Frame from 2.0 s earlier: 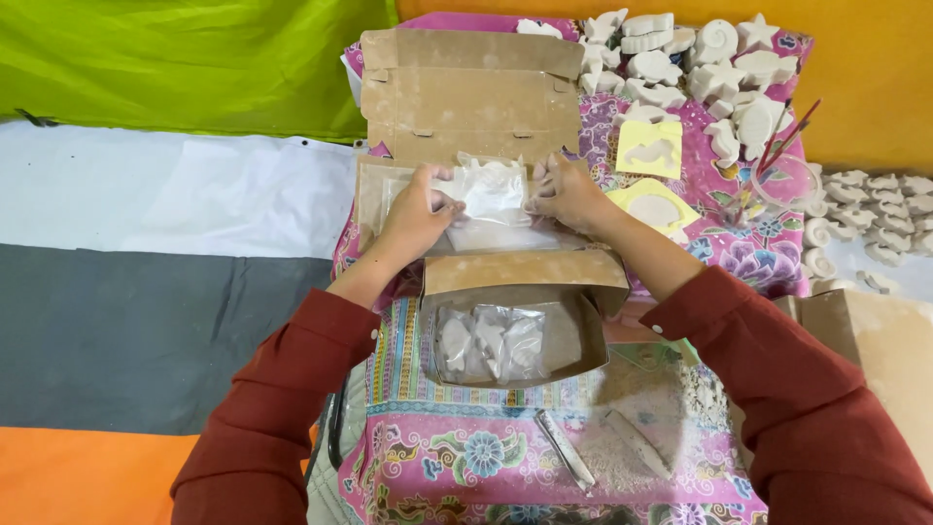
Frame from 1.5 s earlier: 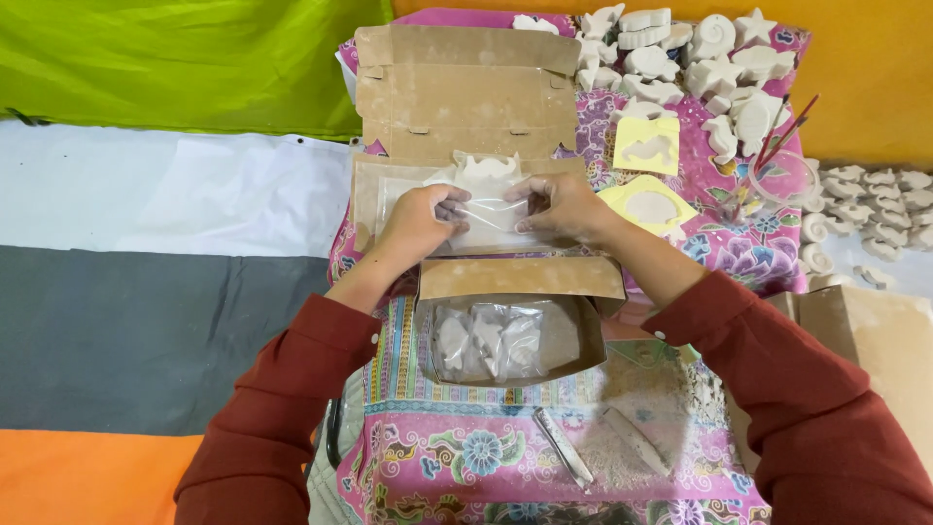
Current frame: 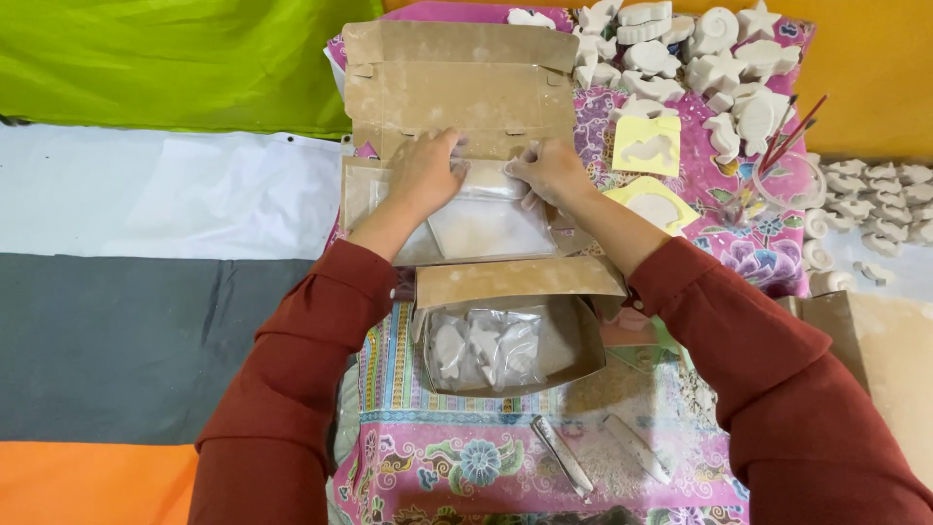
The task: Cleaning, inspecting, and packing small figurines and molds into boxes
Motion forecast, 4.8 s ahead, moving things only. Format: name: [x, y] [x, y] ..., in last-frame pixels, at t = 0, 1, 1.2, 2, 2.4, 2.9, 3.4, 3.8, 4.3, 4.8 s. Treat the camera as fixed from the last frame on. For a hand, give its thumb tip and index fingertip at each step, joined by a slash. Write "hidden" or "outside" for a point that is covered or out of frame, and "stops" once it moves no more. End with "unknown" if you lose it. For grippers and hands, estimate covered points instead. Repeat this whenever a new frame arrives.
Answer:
white figurine in a clear plastic bag: [490, 181] [495, 196] [490, 182] [589, 336] [553, 315] [558, 314] [564, 339] stops
thin red paintbrush: hidden hidden hidden hidden hidden hidden [791, 143] [796, 143] [664, 217] [569, 270]
left hand: [469, 166]/[465, 144] [455, 206]/[492, 181] [473, 195]/[490, 163] [512, 414]/[512, 377] [511, 417]/[512, 396] [512, 409]/[512, 380] [479, 392]/[481, 384] [439, 358]/[396, 341] [427, 307]/[418, 283] [443, 315]/[433, 296]
right hand: [509, 167]/[515, 178] [507, 194]/[505, 193] [508, 183]/[511, 180] [587, 361]/[602, 312] [554, 336]/[556, 313] [529, 356]/[516, 342] [792, 166]/[797, 159] [794, 132]/[797, 128] [608, 356]/[598, 346] [488, 328]/[491, 332]

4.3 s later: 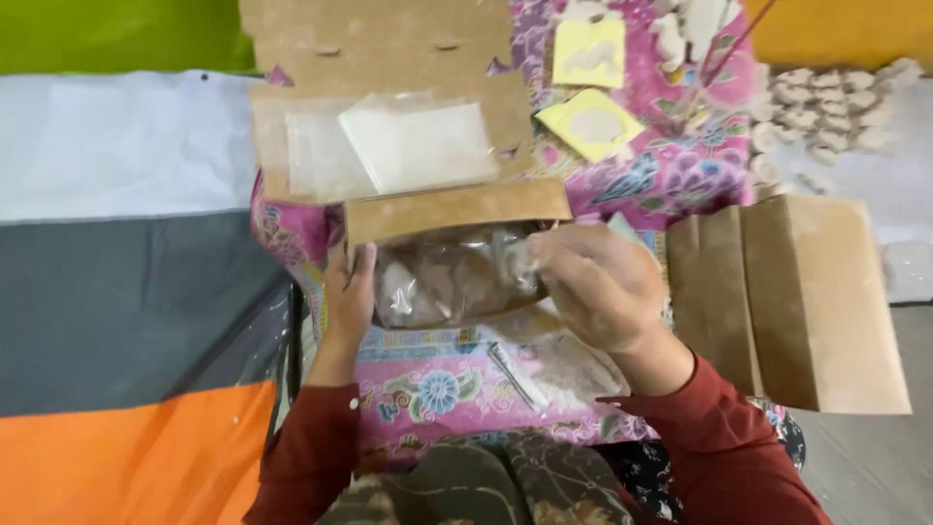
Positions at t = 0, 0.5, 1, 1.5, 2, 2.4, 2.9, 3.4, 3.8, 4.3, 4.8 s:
thin red paintbrush: [608, 128] [516, 194] [450, 242] stops
small strip of paint pots: hidden hidden hidden hidden hidden hidden hidden [748, 61] [798, 42] [467, 258] [463, 256]
left hand: [371, 241]/[360, 218] [391, 250]/[379, 232] [379, 255]/[375, 241] [384, 255]/[376, 240] [380, 257]/[373, 245] [380, 256]/[380, 254] [380, 257]/[382, 246] [381, 255]/[380, 248] [386, 253]/[379, 239] [395, 253]/[375, 228] [336, 293]/[321, 200]
right hand: [548, 266]/[538, 257] [439, 259]/[442, 263] [795, 40]/[798, 52] [745, 84]/[738, 98] [739, 89]/[734, 91] [747, 80]/[739, 85] [744, 65]/[741, 86] [754, 62]/[734, 66] [805, 30]/[788, 49] [476, 262]/[476, 252] [550, 217]/[583, 153]

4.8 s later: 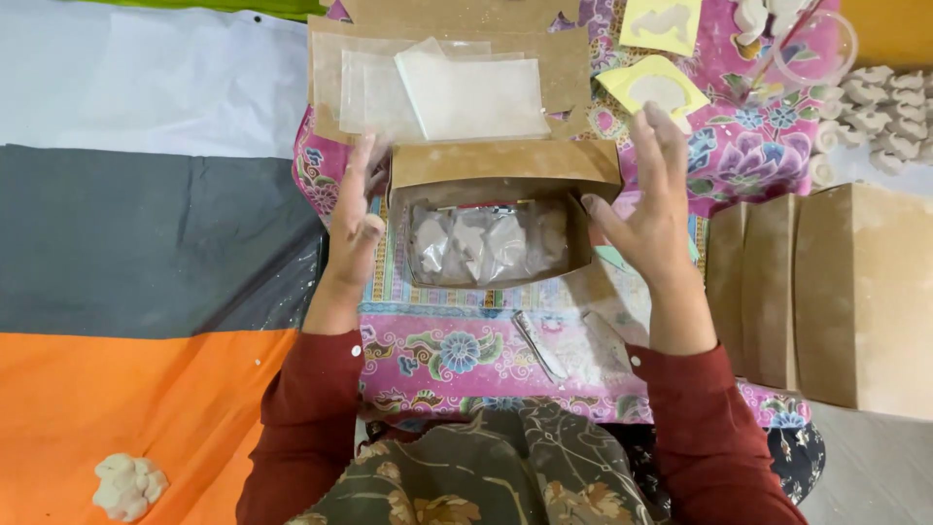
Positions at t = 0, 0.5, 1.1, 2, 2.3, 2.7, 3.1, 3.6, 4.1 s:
brown cardboard box with hinged lid: [499, 214] [502, 243] [502, 250] [493, 245] [490, 256] [491, 255] [493, 251] [487, 228] [495, 249]
left hand: [375, 228]/[367, 139] [428, 307]/[427, 252] [440, 305]/[436, 273] [432, 261]/[404, 253] [423, 275]/[398, 260] [400, 256]/[386, 249] [419, 265]/[394, 219] [388, 224]/[381, 201] [375, 253]/[408, 212]
right hand: [593, 181]/[639, 111] [607, 266]/[584, 240] [596, 283]/[569, 261] [570, 256]/[578, 260] [563, 265]/[573, 259] [580, 246]/[580, 240] [587, 224]/[594, 207] [592, 225]/[599, 192] [583, 277]/[584, 201]

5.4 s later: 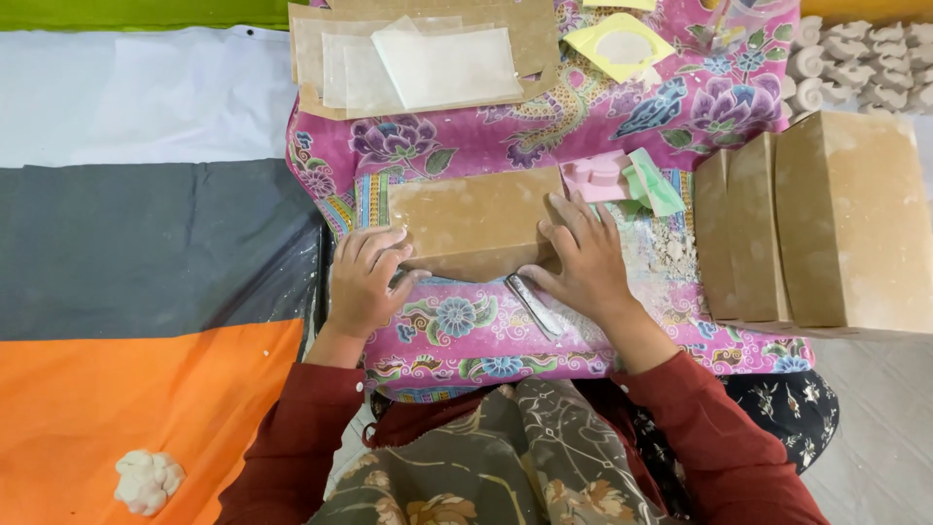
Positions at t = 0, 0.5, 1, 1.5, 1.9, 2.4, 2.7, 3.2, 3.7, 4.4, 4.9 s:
brown cardboard box with hinged lid: [477, 222] [479, 220] [478, 216] [484, 213] [700, 231] [860, 200] [846, 211] [863, 218] [863, 217] [899, 225] [899, 225]
left hand: [424, 264]/[410, 250] [427, 258]/[424, 223] [421, 252]/[380, 221] [433, 241]/[411, 219] [692, 136]/[686, 102] outside/[875, 64] [908, 81]/[849, 89] [900, 80]/[860, 113] [847, 102]/[830, 82] [521, 208]/[529, 211] [512, 205]/[518, 206]
right hand: [523, 262]/[541, 224] [516, 250]/[503, 223] [549, 227]/[567, 197] [588, 229]/[596, 199] [827, 387]/[915, 328] outside [922, 316]/outside outside outside [654, 54]/[647, 66] [659, 51]/[655, 60]

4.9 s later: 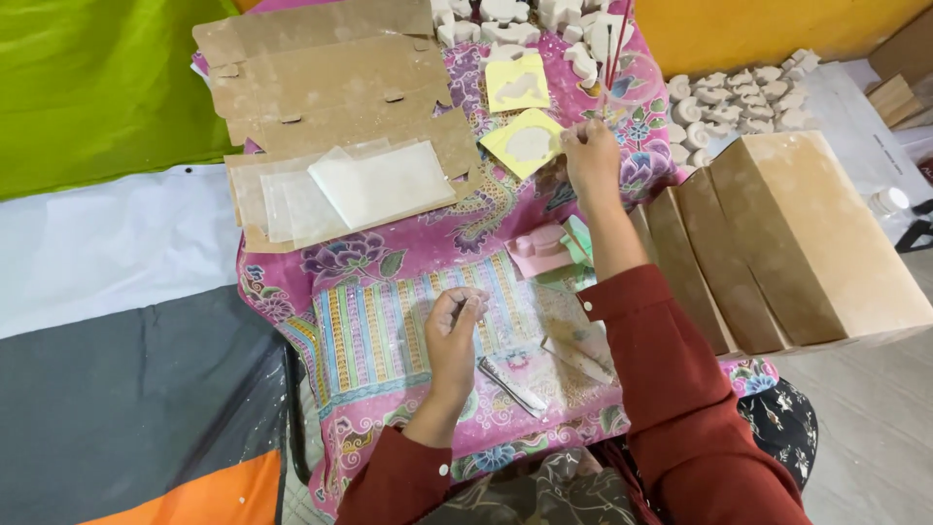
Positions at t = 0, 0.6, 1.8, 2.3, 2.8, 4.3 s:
yellow silicone mold with rounded cavity: [525, 141] [525, 230] [503, 294] [503, 296] [499, 291] [473, 290]
rounded white plaster fish figurine: [528, 143] [532, 231] [507, 298] [507, 303] [504, 302] [496, 304]
left hand: [474, 297]/[480, 297] [474, 290]/[481, 270] [472, 292]/[479, 287] [466, 294]/[474, 290] stops
right hand: [567, 135]/[567, 142] [581, 226]/[573, 230] [548, 292]/[548, 301] [550, 297]/[547, 307] [546, 294]/[541, 301] [496, 326]/[499, 269]

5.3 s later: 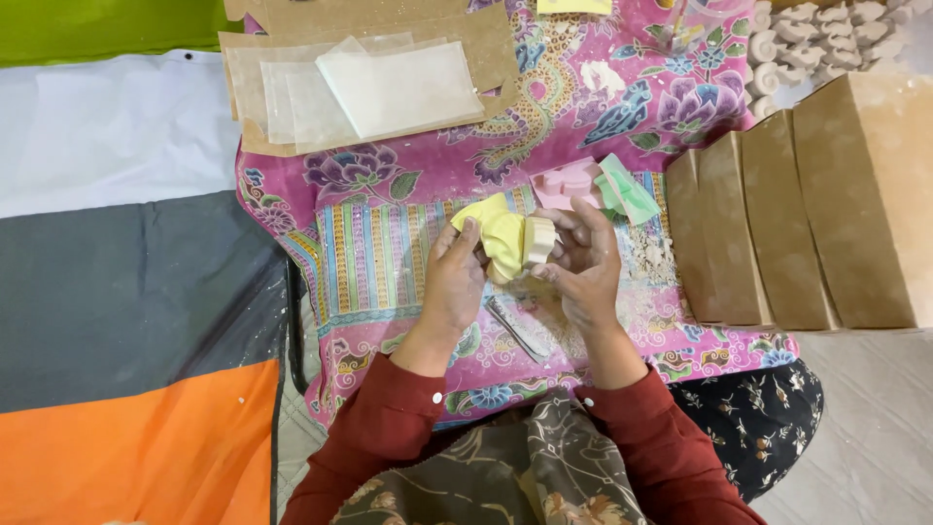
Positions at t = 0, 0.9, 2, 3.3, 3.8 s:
yellow silicone mold with rounded cavity: [493, 235] [448, 215] [479, 231] [422, 213] [447, 200]
rounded white plaster fish figurine: [538, 239] [513, 246] hidden hidden [469, 174]
left hand: [472, 220]/[478, 210] [420, 205]/[439, 195] [463, 226]/[453, 228] [392, 210]/[406, 198] [405, 187]/[451, 171]
right hand: [534, 268]/[579, 197] [511, 271]/[509, 215] [518, 247]/[520, 229] [503, 263]/[491, 219] [468, 200]/[451, 154]

